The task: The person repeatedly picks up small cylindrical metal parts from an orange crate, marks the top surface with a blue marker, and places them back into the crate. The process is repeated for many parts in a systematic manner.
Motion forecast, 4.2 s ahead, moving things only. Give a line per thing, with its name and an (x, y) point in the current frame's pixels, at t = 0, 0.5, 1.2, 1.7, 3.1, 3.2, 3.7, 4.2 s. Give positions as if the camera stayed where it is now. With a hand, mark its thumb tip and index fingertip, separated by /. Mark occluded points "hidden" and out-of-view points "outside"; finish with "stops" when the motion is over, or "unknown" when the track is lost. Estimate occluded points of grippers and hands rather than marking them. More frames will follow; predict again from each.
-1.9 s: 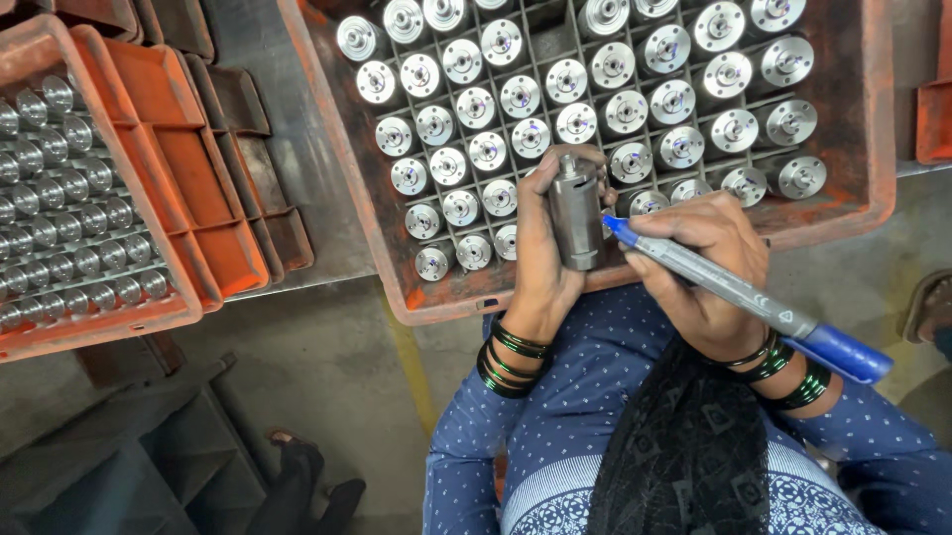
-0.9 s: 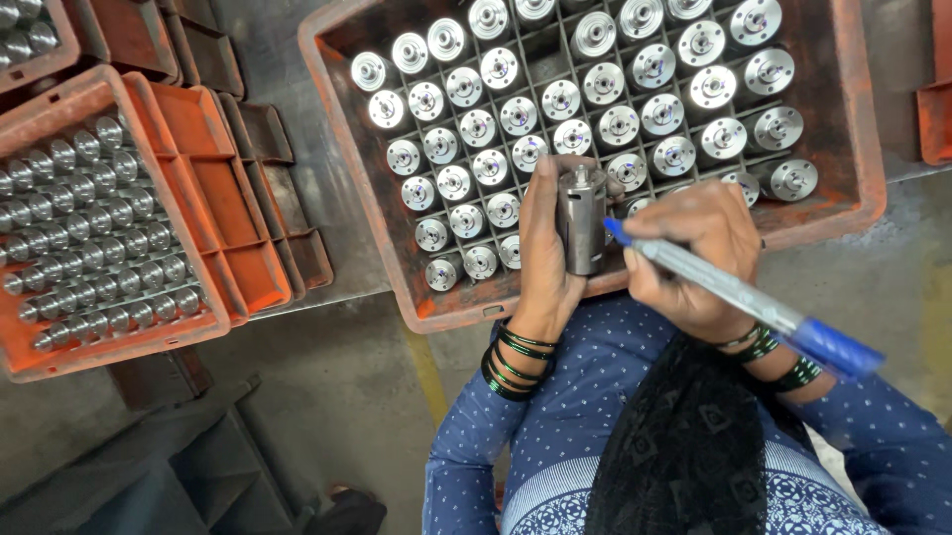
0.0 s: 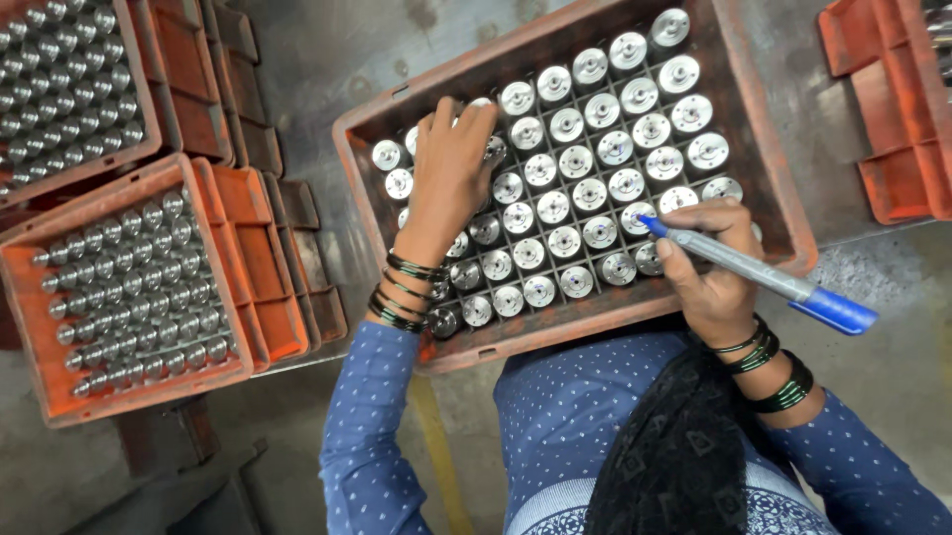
blue marker pen: (756, 273) (739, 268) (696, 346) (695, 344) (723, 307) (723, 309) (732, 301) (731, 318)
cylindrical metal part: (491, 150) (480, 136) (561, 276) (567, 281) (497, 152) stops
cylindrical metal part: (464, 166) (464, 166) (464, 166) (464, 166) (468, 165) (470, 166) (469, 243) (548, 279)
left hand: (490, 158)/(494, 119) (476, 186)/(441, 136) (530, 237)/(556, 234) (534, 238)/(565, 239) (485, 177)/(459, 125) (488, 177)/(463, 125) (420, 209)/(464, 185) (511, 236)/(559, 231)
right hand: (656, 241)/(683, 219) (650, 236)/(669, 217) (612, 306)/(629, 292) (598, 305)/(615, 292) (636, 264)/(660, 250) (634, 264)/(658, 250) (639, 261)/(664, 247) (638, 285)/(656, 270)

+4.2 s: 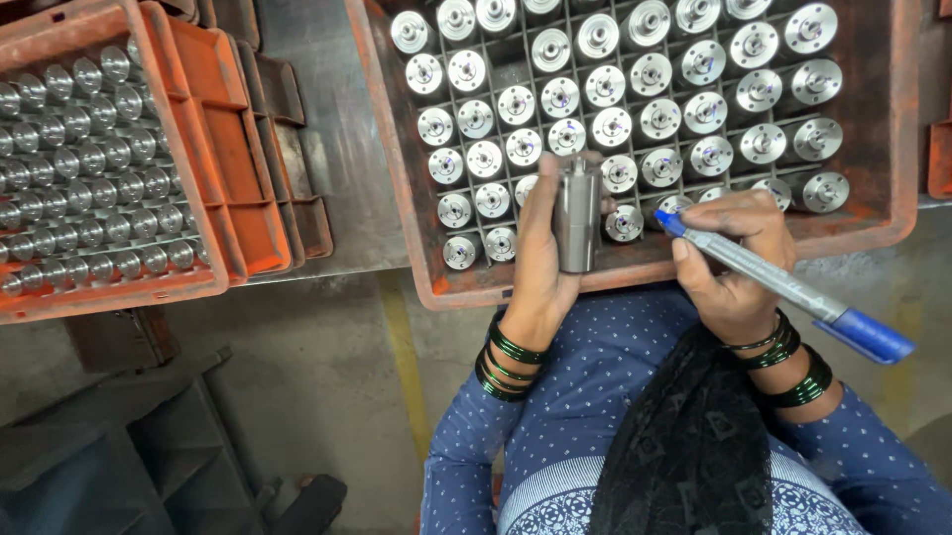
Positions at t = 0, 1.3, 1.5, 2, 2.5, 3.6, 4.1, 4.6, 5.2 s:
blue marker pen: (781, 285) (699, 298) (711, 303) (772, 234) (771, 234) (758, 269) (683, 319) (700, 281) (834, 237)
cylindrical metal part: (577, 217) (569, 219) (562, 207) (507, 59) stops
cylindrical metal part: (466, 68) (466, 68) (466, 68) (463, 65) (461, 63) (561, 203) (558, 219) stops
left hand: (541, 161)/(595, 162) (534, 155)/(580, 166) (552, 152)/(562, 151) (484, 58)/(469, 4) (478, 64)/(455, 12) (518, 154)/(577, 152) (528, 161)/(577, 164) (521, 153)/(571, 161) (526, 149)/(571, 159)
right hand: (678, 236)/(706, 221) (606, 249)/(628, 237) (616, 252)/(642, 236) (671, 191)/(704, 172) (672, 192)/(705, 170) (653, 232)/(684, 210) (593, 261)/(612, 249) (598, 238)/(621, 225) (724, 186)/(768, 169)

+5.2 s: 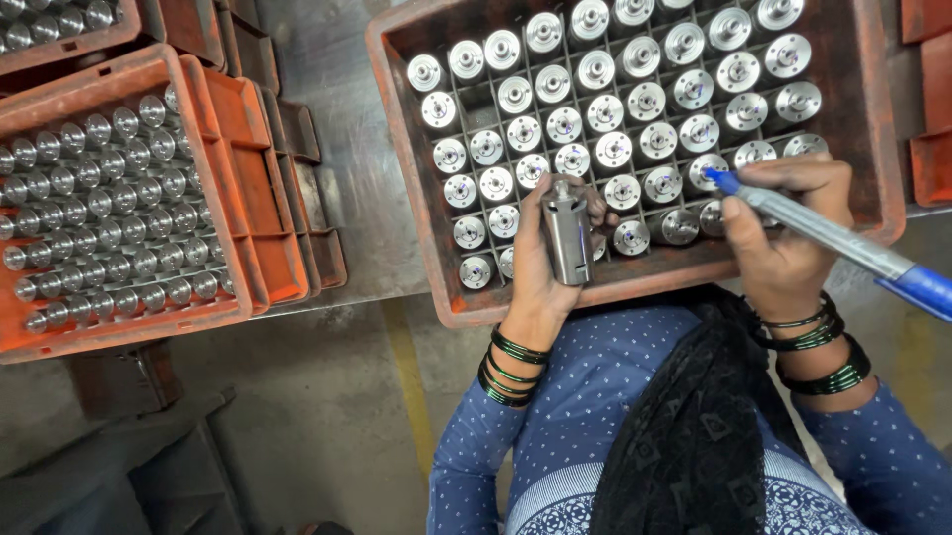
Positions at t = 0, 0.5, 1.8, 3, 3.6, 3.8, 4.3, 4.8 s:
blue marker pen: (833, 241) (850, 218) (835, 215) (831, 219) (792, 278) (764, 292) (705, 313) (684, 335)
cylindrical metal part: (568, 235) (586, 200) (478, 93) (479, 104) stops
cylindrical metal part: (439, 108) (439, 108) hidden (567, 220) (560, 241) (553, 241) (563, 242) (564, 238)
left hand: (533, 173)/(576, 181) (561, 160)/(567, 148) (491, 114)/(478, 61) (529, 177)/(581, 189) (514, 192)/(568, 193) (508, 193)/(560, 198) (541, 195)/(566, 198) (527, 186)/(569, 191)
right hand: (724, 199)/(763, 181) (741, 184)/(777, 177) (732, 181)/(764, 169) (739, 192)/(781, 179) (681, 231)/(718, 218) (665, 246)/(699, 232) (607, 265)/(630, 250) (600, 280)/(616, 261)

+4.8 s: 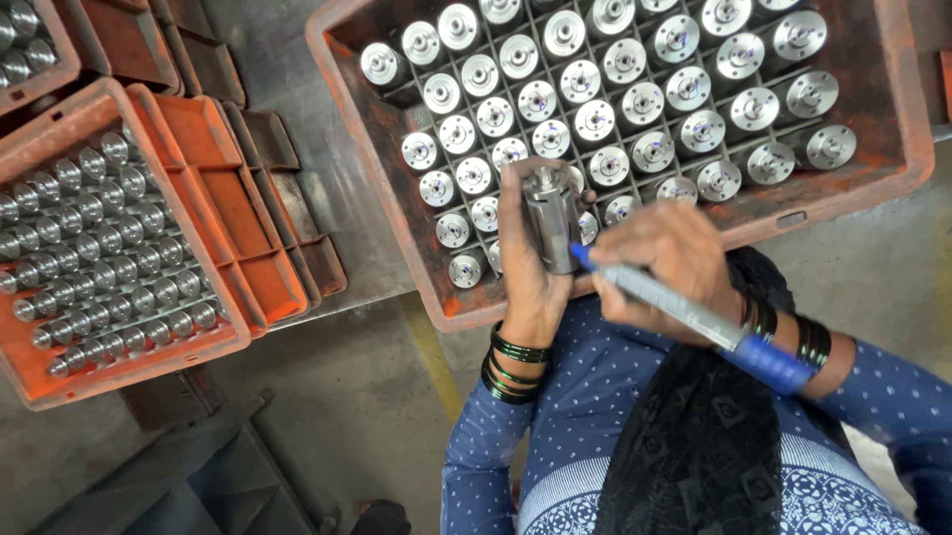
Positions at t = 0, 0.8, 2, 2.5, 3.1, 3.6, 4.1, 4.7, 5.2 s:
blue marker pen: (689, 315) (749, 249) (770, 243) (714, 280) (714, 302) (775, 249) (778, 230) (781, 234) (788, 208)
cylindrical metal part: (553, 220) (397, 111) (397, 102) stops
cylindrical metal part: (419, 150) (419, 150) (515, 208) (564, 211) (569, 215) (475, 176) (449, 162) (416, 145) (416, 145)
cylindrical metal part: (457, 134) (457, 134) (457, 134) (457, 134) (457, 134) (457, 134) (457, 134) (448, 181) (648, 270)
left hand: (506, 170)/(553, 167) (433, 127)/(381, 89) (459, 165)/(510, 142) (543, 174)/(548, 170) (521, 164)/(560, 164) (479, 169)/(433, 147) (417, 150)/(441, 119) (443, 230)/(407, 152) (641, 219)/(618, 195)
right hand: (594, 263)/(608, 244) (640, 208)/(672, 190) (654, 203)/(690, 184) (606, 237)/(624, 218) (602, 252)/(618, 242) (656, 203)/(690, 184) (661, 193)/(696, 169) (666, 194)/(704, 175) (680, 177)/(710, 155)

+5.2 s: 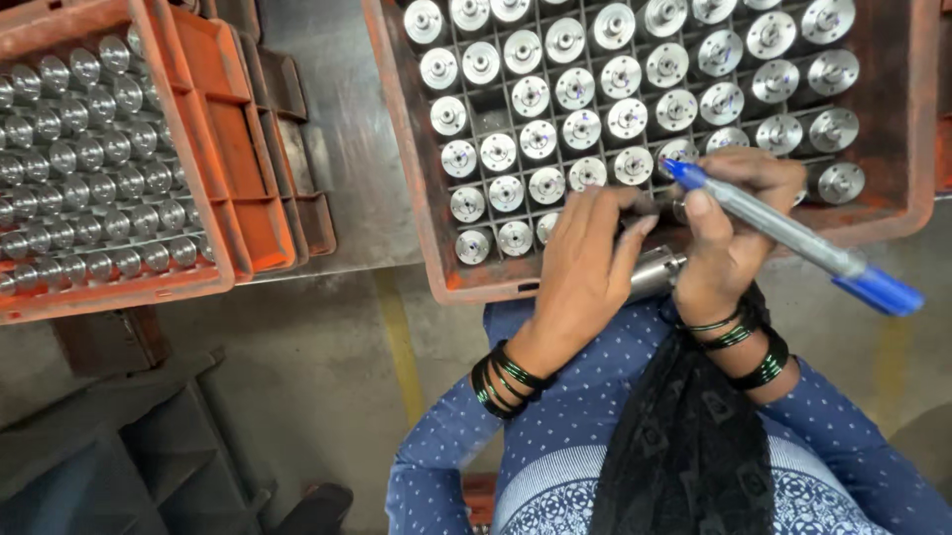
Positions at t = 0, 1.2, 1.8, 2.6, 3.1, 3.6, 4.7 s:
blue marker pen: (790, 235) (757, 295) (846, 227) (816, 256) (796, 276) (690, 316) (780, 236)
cylindrical metal part: (649, 275) (583, 219) (747, 156) hidden hidden hidden hidden
cylindrical metal part: (531, 97) (531, 97) (531, 97) (537, 111) (583, 201) (572, 209) (492, 124)
left hand: (652, 225)/(633, 199) (563, 167)/(590, 168) (671, 147)/(647, 82) (528, 183)/(475, 76) (550, 153)/(586, 147) (564, 172)/(571, 161) (498, 159)/(504, 101)
right hand: (696, 191)/(725, 175) (638, 247)/(670, 229) (779, 192)/(805, 178) (923, 69)/outside (678, 231)/(709, 198) (601, 256)/(624, 242) (673, 197)/(706, 181)

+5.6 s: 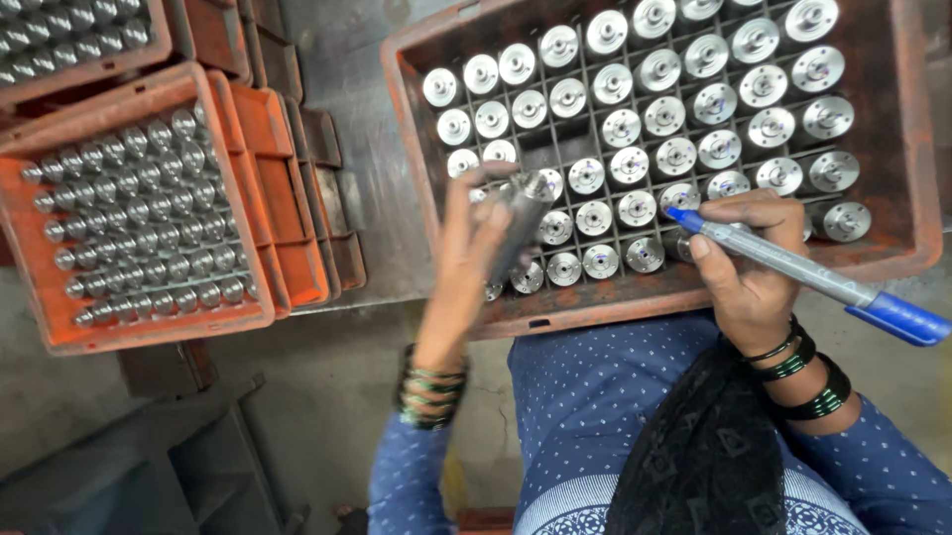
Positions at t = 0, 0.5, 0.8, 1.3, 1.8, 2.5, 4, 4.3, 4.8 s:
blue marker pen: (806, 273) (747, 338) (714, 349) (731, 341) (781, 312) (782, 305) (734, 336) (744, 332) (814, 309)
cylindrical metal part: (516, 226) (587, 249) (589, 251) (590, 255) (552, 171) hidden (541, 154) (541, 154) hidden
cylindrical metal part: (622, 128) (622, 128) (622, 128) (622, 128) (622, 128) (624, 130) (597, 257) (599, 256) (590, 152)
left hand: (510, 206)/(502, 163) (565, 207)/(594, 203) (573, 206)/(601, 201) (551, 206)/(588, 212) (566, 192)/(541, 150) (599, 137)/(643, 98) (565, 201)/(605, 205) (565, 200)/(602, 208) (592, 177)/(588, 130)
right hand: (695, 240)/(727, 221) (646, 290)/(669, 272) (624, 293)/(643, 279) (630, 287)/(646, 278) (680, 254)/(710, 242) (680, 251)/(712, 235) (638, 285)/(658, 276) (642, 281)/(663, 274) (708, 250)/(742, 239)

